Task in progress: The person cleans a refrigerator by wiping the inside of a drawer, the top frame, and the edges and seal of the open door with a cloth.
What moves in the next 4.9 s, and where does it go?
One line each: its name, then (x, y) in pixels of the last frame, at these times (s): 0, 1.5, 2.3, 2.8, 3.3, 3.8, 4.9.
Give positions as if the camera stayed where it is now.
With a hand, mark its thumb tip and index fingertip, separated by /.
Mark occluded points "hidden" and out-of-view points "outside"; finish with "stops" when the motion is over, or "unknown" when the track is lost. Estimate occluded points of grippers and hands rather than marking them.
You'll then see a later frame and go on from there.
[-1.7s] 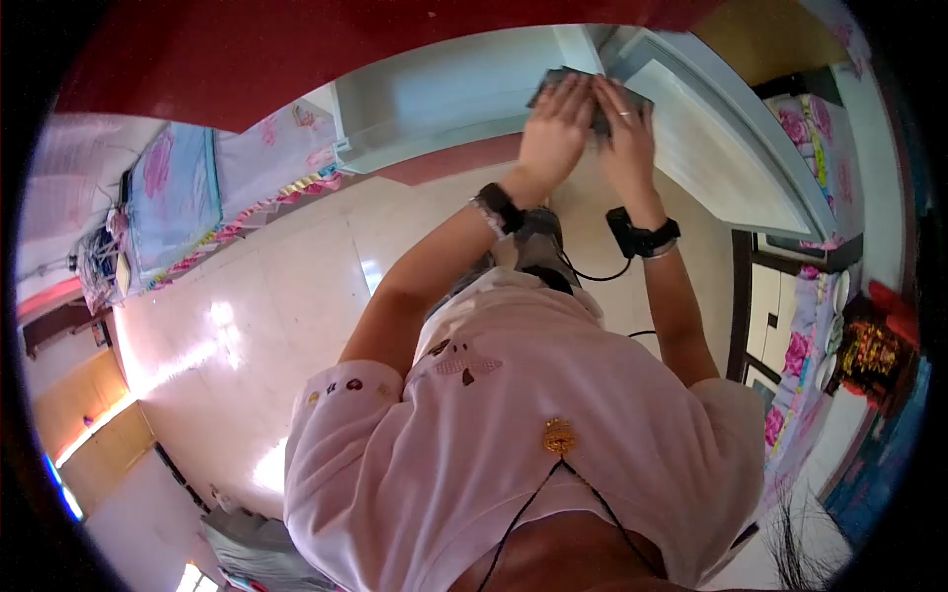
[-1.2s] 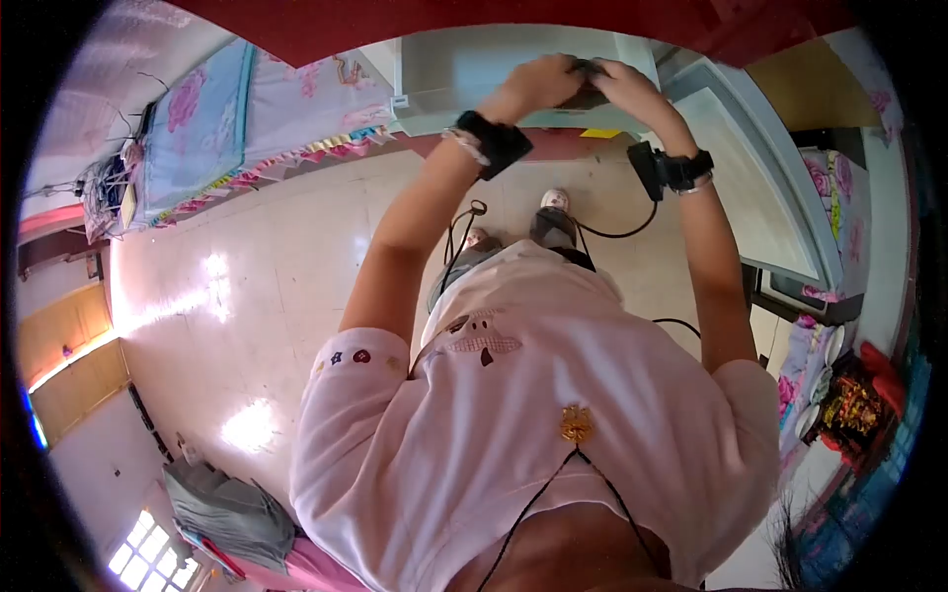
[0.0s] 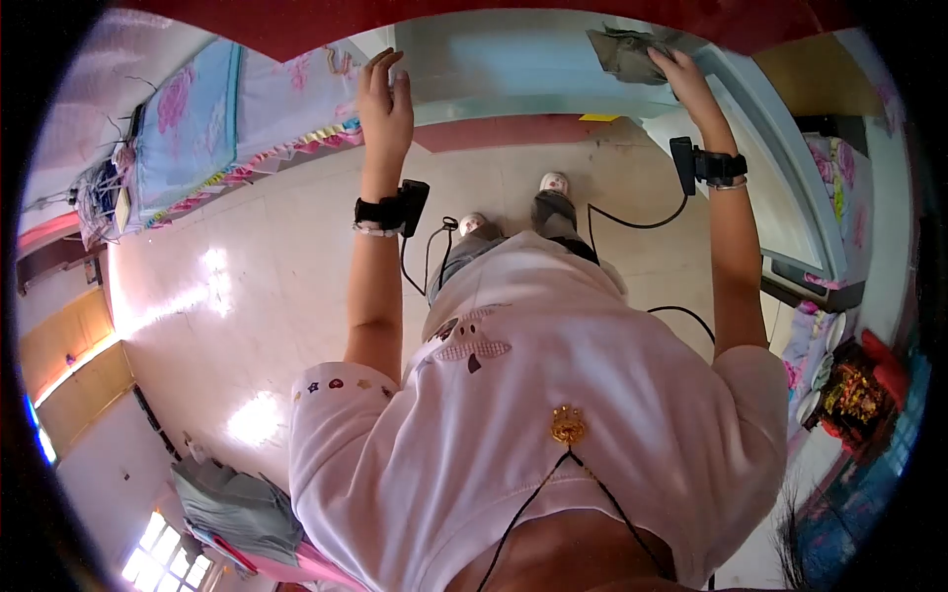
grey cleaning cloth: (631, 56) (547, 78) (511, 66) (599, 71) (414, 84) (453, 79) (563, 85)
left hand: (405, 72)/(408, 54) (397, 82)/(390, 54) (392, 82)/(369, 62) (455, 100)/(440, 63) (404, 126)/(384, 86) (466, 110)/(453, 71) (573, 117)/(573, 80)
right hand: (649, 52)/(652, 48) (538, 66)/(547, 70) (490, 57)/(498, 52) (585, 96)/(569, 68) (393, 137)/(370, 112) (456, 124)/(440, 94) (531, 123)/(553, 79)

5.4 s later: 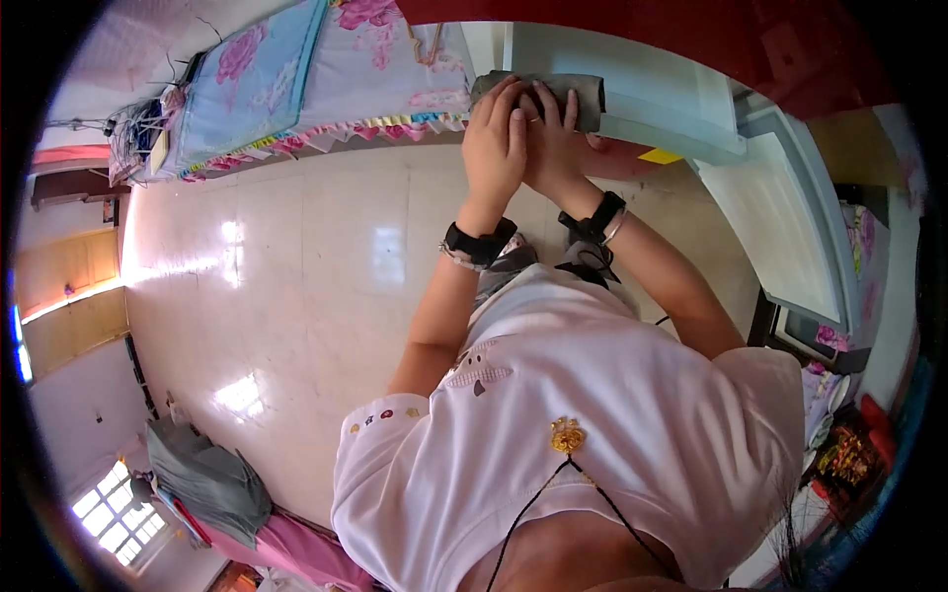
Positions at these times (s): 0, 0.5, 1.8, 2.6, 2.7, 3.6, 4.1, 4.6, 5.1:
grey cleaning cloth: (538, 102) (539, 100) hidden (451, 77) (447, 84) (652, 123) (688, 132) (696, 134) (703, 91)
left hand: (521, 113)/(519, 87) (569, 116)/(577, 80) (501, 25)/(491, 11) (443, 86)/(436, 66) (438, 97)/(431, 74) (669, 136)/(679, 114) (710, 162)/(723, 133) (645, 145)/(652, 101) (649, 142)/(654, 100)
right hand: (504, 140)/(505, 101) (654, 105)/(657, 88) (662, 121)/(665, 107) (663, 125)/(665, 112) (663, 127)/(664, 112) (723, 138)/(732, 116) (726, 150)/(735, 121) (701, 156)/(695, 130) (718, 104)/(715, 86)

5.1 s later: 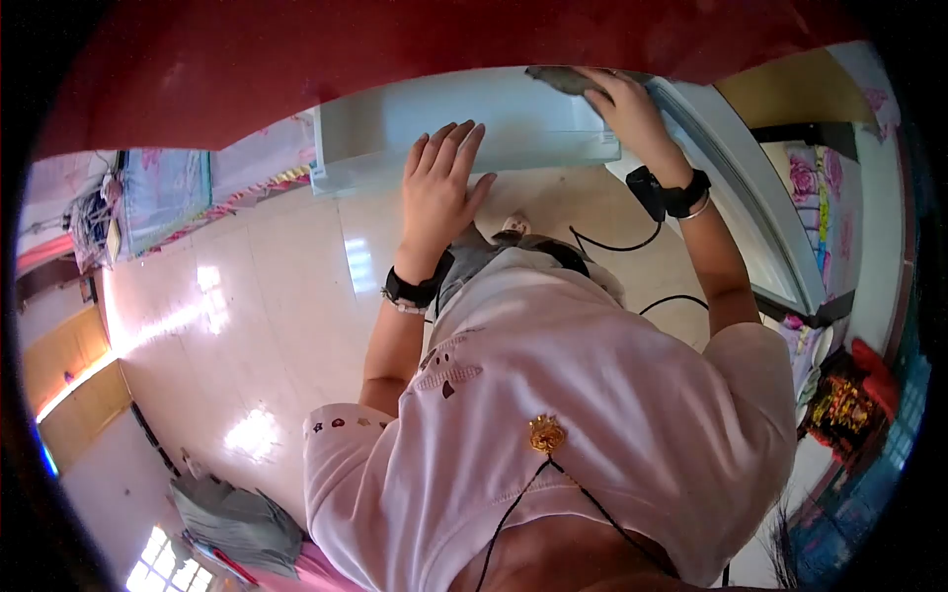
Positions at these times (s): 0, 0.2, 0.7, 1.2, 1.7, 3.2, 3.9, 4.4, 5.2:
grey cleaning cloth: (566, 80) (564, 80) (561, 80) (648, 113) (632, 170) (601, 169) (607, 167) (592, 170) (532, 135)
translucent fridge drawer: (462, 124) (462, 124) (462, 124) (471, 121) (478, 100) (471, 92) hidden hidden hidden
left hand: (489, 173)/(480, 125) (490, 172)/(483, 126) (490, 164)/(483, 123) (471, 162)/(454, 111) (455, 117)/(405, 76) (484, 77)/(452, 63) (418, 103)/(442, 96) (454, 138)/(454, 116) (428, 171)/(457, 162)
right hand: (587, 91)/(582, 68) (582, 70)/(584, 61) (584, 79)/(575, 65) (679, 141)/(661, 119) (654, 185)/(640, 162) (631, 183)/(613, 161) (635, 183)/(619, 159) (622, 184)/(603, 163) (555, 142)/(538, 127)

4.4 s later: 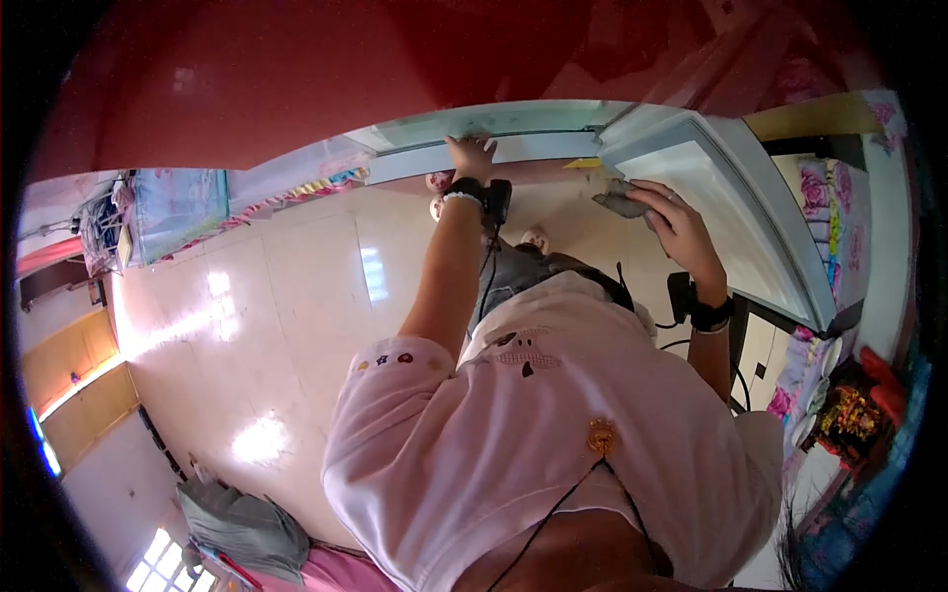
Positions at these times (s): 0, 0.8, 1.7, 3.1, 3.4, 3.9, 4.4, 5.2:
grey cleaning cloth: (624, 198) (562, 159) (534, 189) (446, 193) (517, 189) (606, 186) (520, 190) (389, 185)
translucent fridge drawer with side handle slots: (489, 121) (485, 137) (497, 151) stops
left hand: (476, 155)/(476, 132) (454, 190)/(481, 181) (515, 203)/(516, 168) (437, 215)/(430, 178) (518, 219)/(510, 174) (605, 219)/(603, 171) (506, 216)/(508, 175) (378, 198)/(387, 177)
right hand: (651, 213)/(635, 191) (584, 166)/(568, 151) (563, 195)/(542, 181) (450, 210)/(440, 180) (528, 208)/(520, 177) (615, 202)/(610, 171) (534, 201)/(517, 171) (408, 188)/(401, 173)

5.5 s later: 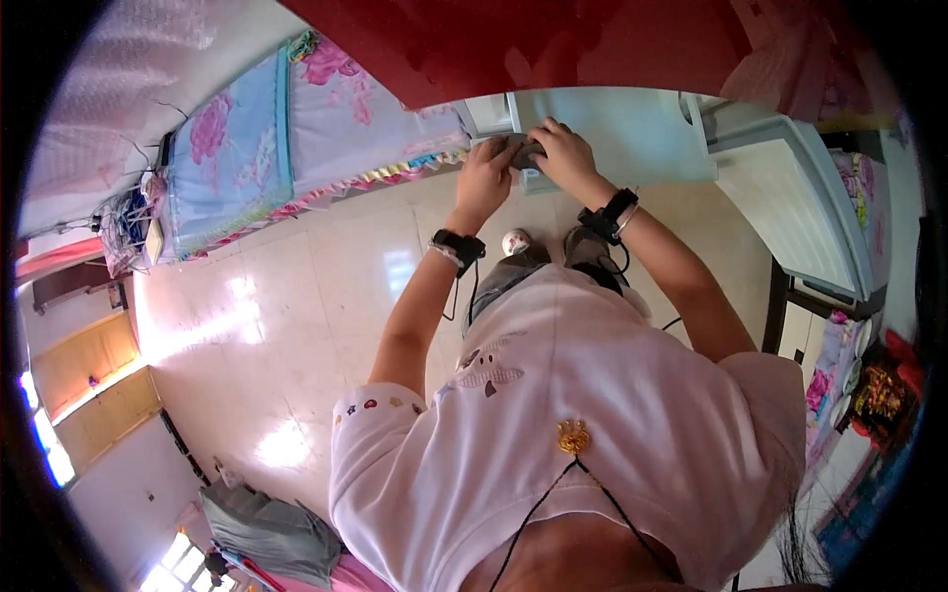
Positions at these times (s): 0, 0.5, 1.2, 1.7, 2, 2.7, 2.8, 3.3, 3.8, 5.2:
grey cleaning cloth: (514, 151) (522, 130) (514, 153) (516, 121) (551, 119) (699, 137) (696, 141) (691, 137) (684, 108) (682, 134)
left hand: (508, 168)/(518, 145) (515, 133)/(511, 120) (520, 163)/(508, 156) (515, 122)/(507, 117) (536, 126)/(533, 115) (681, 140)/(679, 133) (685, 149)/(678, 141) (694, 148)/(678, 152) (683, 100)/(684, 89) (683, 144)/(669, 136)
right hand: (535, 151)/(533, 136) (532, 129)/(527, 112) (526, 166)/(527, 145) (513, 122)/(516, 106) (551, 131)/(562, 90) (716, 145)/(716, 128) (712, 147)/(714, 130) (699, 151)/(693, 135) (683, 119)/(689, 89) (690, 147)/(691, 114)

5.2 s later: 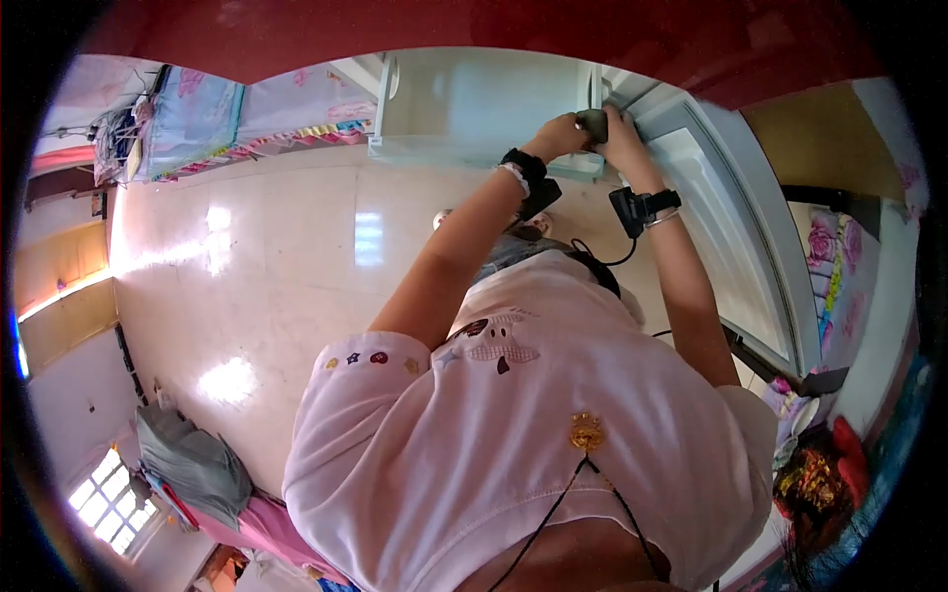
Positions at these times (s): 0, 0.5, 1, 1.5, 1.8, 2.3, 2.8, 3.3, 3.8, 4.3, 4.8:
grey cleaning cloth: (591, 127) (568, 127) (495, 93) (501, 102) (512, 103) (530, 106) (531, 126) (532, 146) (499, 128) (468, 113) (452, 110)
left hand: (590, 138)/(581, 129) (559, 132)/(542, 117) (469, 103)/(461, 92) (479, 103)/(495, 95) (477, 87)/(484, 79) (509, 117)/(515, 108) (512, 104)/(521, 100) (501, 152)/(497, 151) (439, 103)/(437, 99) (449, 110)/(447, 105) (427, 117)/(432, 116)
right hand: (597, 142)/(604, 106) (586, 126)/(590, 108) (546, 102)/(545, 83) (521, 99)/(518, 94) (534, 74)/(536, 59) (547, 109)/(556, 106) (559, 121)/(567, 115) (547, 163)/(551, 162) (517, 106)/(527, 99) (474, 129)/(484, 123) (470, 119)/(476, 113)

